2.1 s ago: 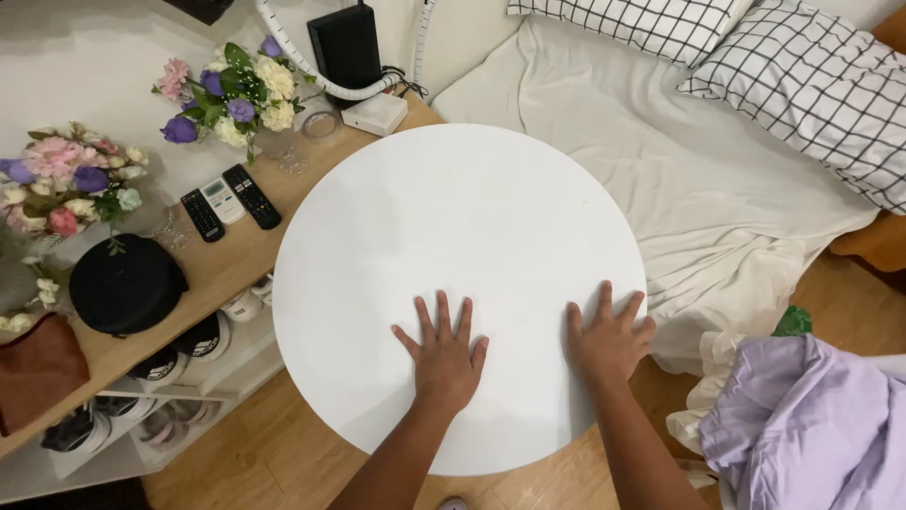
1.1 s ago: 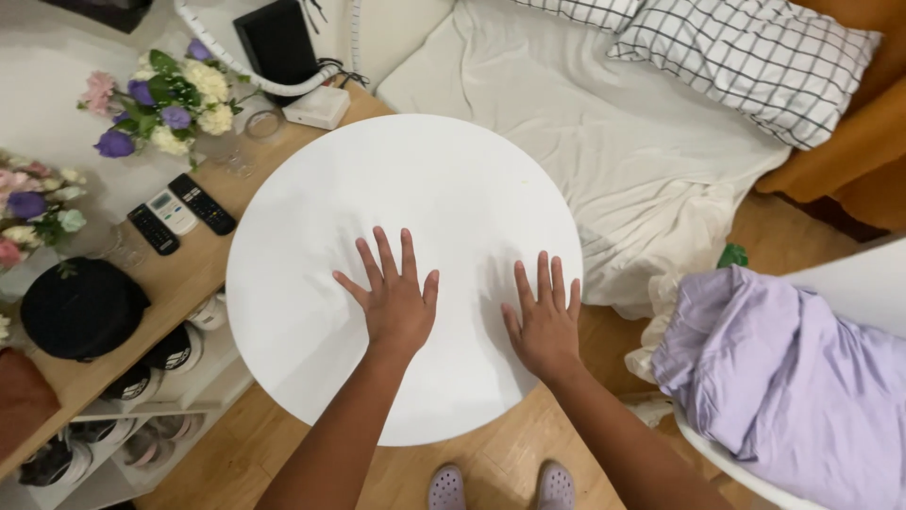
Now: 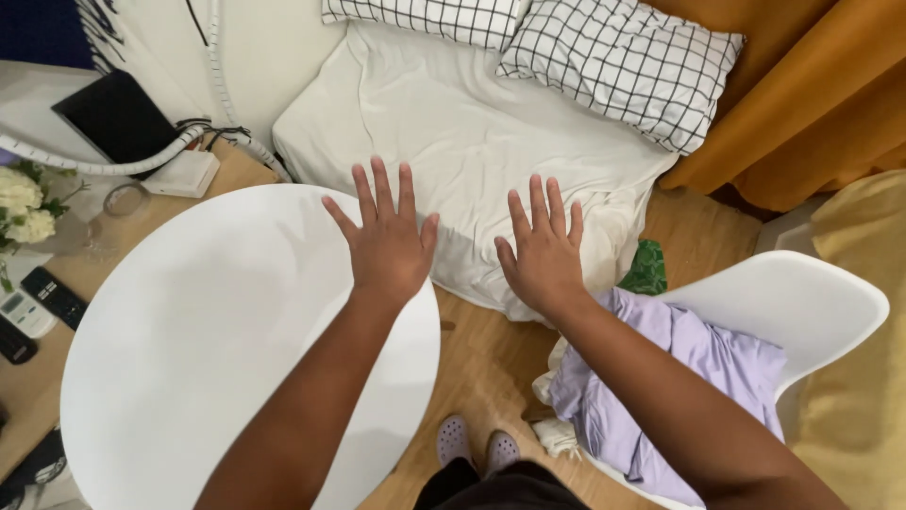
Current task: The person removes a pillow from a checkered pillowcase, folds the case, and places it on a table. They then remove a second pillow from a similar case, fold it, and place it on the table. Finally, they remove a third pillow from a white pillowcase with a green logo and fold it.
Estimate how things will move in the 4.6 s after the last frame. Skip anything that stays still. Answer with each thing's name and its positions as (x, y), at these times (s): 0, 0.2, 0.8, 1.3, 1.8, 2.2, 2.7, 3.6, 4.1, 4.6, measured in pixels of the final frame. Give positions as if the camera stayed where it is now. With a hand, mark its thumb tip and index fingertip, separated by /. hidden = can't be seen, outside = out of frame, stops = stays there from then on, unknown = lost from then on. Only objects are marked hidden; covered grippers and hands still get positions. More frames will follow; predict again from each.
checkered pillowcase: (623, 64) (623, 64) (623, 64) (623, 64) (623, 64) (593, 72) (586, 83) (500, 62) (332, 114) (287, 233)
left hand: (434, 216)/(401, 164) (447, 171)/(413, 117) (505, 52)/outside (518, 64)/(533, 7) (519, 79)/(529, 23) (503, 88)/(506, 75) (529, 78)/(533, 78) (424, 16)/(425, 7) (213, 102)/(202, 97) (152, 225)/(153, 222)
right hand: (499, 241)/(515, 190) (507, 201)/(525, 151) (536, 80)/(561, 35) (574, 72)/(605, 31) (580, 87)/(612, 40) (582, 111)/(600, 59) (622, 105)/(627, 87) (589, 24)/(594, 15) (440, 79)/(441, 67) (346, 221)/(337, 206)

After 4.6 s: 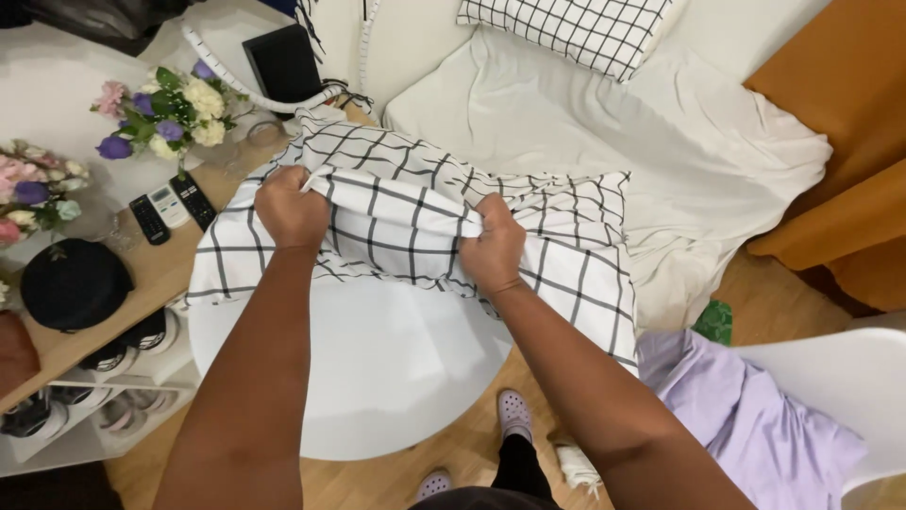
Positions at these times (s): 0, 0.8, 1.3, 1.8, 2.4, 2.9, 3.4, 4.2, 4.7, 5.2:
checkered pillowcase: (418, 227) (384, 263) (393, 256) (407, 260) (385, 261) (378, 257) (397, 248) (384, 242) (383, 250) (388, 243)
blue pillow: hidden hidden hidden hidden hidden (424, 377) (424, 377) (517, 345) (519, 355) (431, 355)
left hand: (305, 189)/(307, 187) (346, 298)/(281, 269) (475, 344)/(430, 277) (399, 312)/(400, 264) (395, 377)/(411, 341) (401, 311)/(390, 324) (476, 399)/(498, 331) (449, 337)/(444, 310) (367, 373)/(381, 326) (347, 379)/(338, 343)
right hand: (475, 230)/(474, 214) (512, 272)/(535, 251) (537, 293)/(575, 301) (460, 351)/(456, 365) (496, 372)/(491, 373) (553, 327)/(539, 337) (599, 324)/(581, 310) (455, 382)/(453, 332) (449, 336)/(454, 303) (484, 295)/(476, 271)

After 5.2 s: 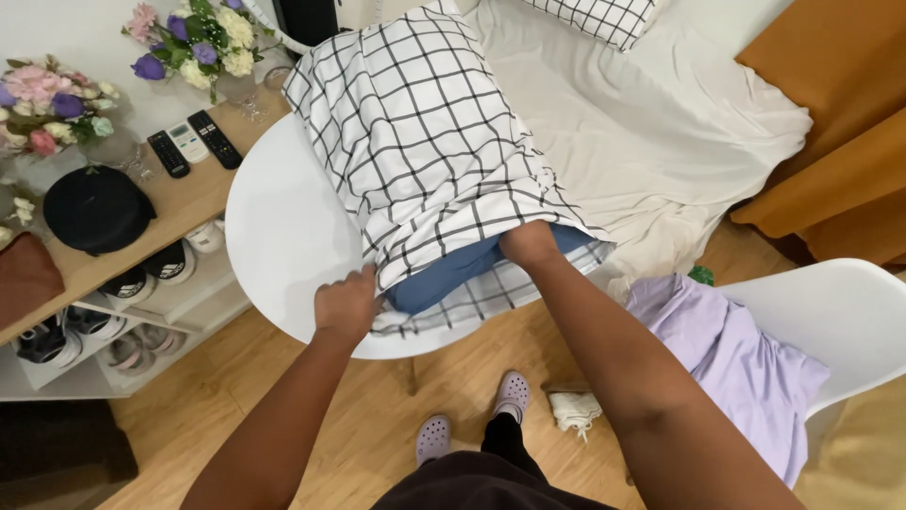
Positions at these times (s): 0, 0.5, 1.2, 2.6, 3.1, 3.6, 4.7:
checkered pillowcase: (425, 156) (420, 128) (428, 132) (401, 120) (422, 113) (423, 110) (412, 93)
blue pillow: (456, 272) (417, 250) (429, 272) (443, 260) (438, 253) (444, 244) (428, 230)
left hand: (373, 298)/(365, 264) (346, 192)/(357, 204) (490, 265)/(501, 260) (411, 209)/(401, 175) (387, 214)/(392, 203) (389, 207)/(345, 196) (340, 150)/(354, 151)
right hand: (503, 221)/(496, 199) (483, 254)/(480, 231) (523, 229)/(542, 221) (392, 325)/(399, 225) (438, 284)/(447, 212) (456, 250)/(469, 211) (338, 202)/(405, 157)

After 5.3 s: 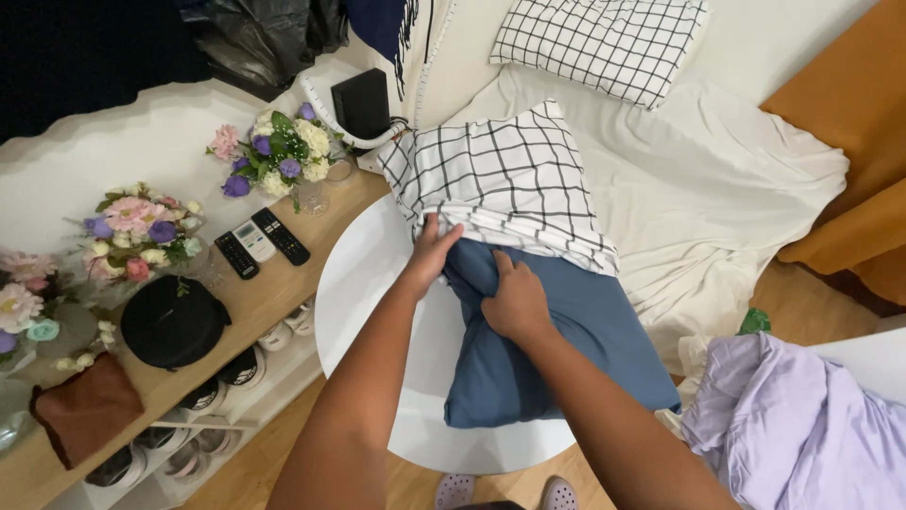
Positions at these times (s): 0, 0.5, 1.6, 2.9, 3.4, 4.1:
checkered pillowcase: (495, 184) (502, 179) (500, 178) (510, 145) stops
blue pillow: (552, 333) (536, 334) (529, 318) (540, 293) (540, 282) (536, 280)
left hand: (460, 226)/(432, 212) (475, 222)/(456, 204) (583, 260)/(542, 224) (500, 214)/(476, 190) (511, 219)/(456, 173) (506, 227)/(466, 189)
right hand: (493, 301)/(500, 251) (467, 304)/(490, 262) (580, 240)/(581, 219) (563, 189)/(569, 164) (547, 230)/(568, 162) (543, 190)/(579, 150)

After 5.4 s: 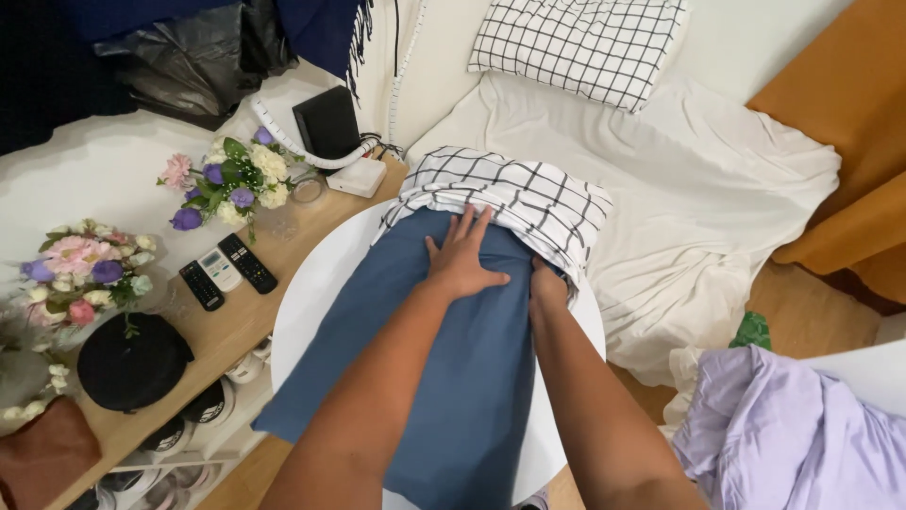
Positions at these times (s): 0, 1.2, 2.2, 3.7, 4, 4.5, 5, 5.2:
checkered pillowcase: (507, 201) (498, 203) (475, 194) (511, 206) (460, 140) (461, 137) (483, 146) (494, 154)
blue pillow: (425, 347) (382, 341) (389, 335) (400, 342) (356, 327) (311, 323) (312, 338) (309, 343)
left hand: (507, 285)/(487, 207) (508, 280)/(509, 279) (507, 278)/(482, 253) (433, 250)/(405, 232) (415, 203)/(415, 195) (453, 228)/(451, 202) (466, 239)/(386, 191) (473, 252)/(398, 198)
right hand: (537, 253)/(548, 260) (525, 259)/(547, 262) (542, 232)/(547, 239) (463, 256)/(480, 203) (471, 219)/(490, 176) (478, 216)/(444, 164) (461, 217)/(470, 191) (455, 234)/(453, 184)

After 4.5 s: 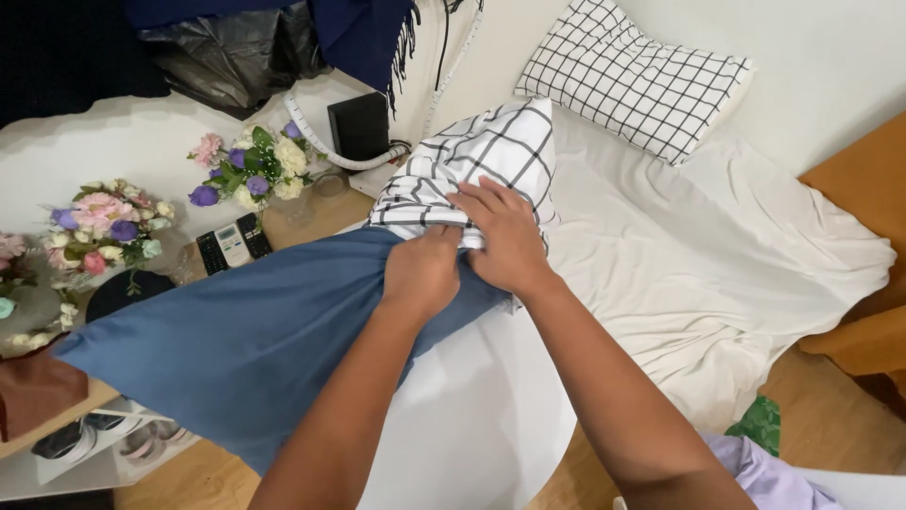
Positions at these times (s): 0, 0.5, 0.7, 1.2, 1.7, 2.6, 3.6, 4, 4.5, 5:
checkered pillowcase: (474, 170) (495, 183) (504, 192) (505, 172) (488, 188) (523, 318) (524, 363) (510, 355) (520, 357) (623, 246)
blue pillow: (290, 326) (286, 342) (281, 346) (298, 339) (286, 342) (296, 307) (341, 300) (340, 290) (336, 296) (343, 291)
left hand: (451, 258)/(454, 232) (461, 271)/(390, 210) (466, 287)/(399, 219) (462, 294)/(427, 240) (521, 275)/(486, 222) (451, 277)/(394, 194) (447, 312)/(449, 282) (418, 270)/(408, 248) (427, 269)/(409, 254) (446, 295)/(433, 274)
right hand: (477, 251)/(451, 194) (459, 249)/(475, 225) (451, 264)/(458, 215) (537, 197)/(534, 176) (512, 223)/(530, 181) (500, 267)/(509, 218) (527, 317)/(553, 287) (533, 333)/(549, 323) (509, 357)/(524, 329) (646, 244)/(659, 226)

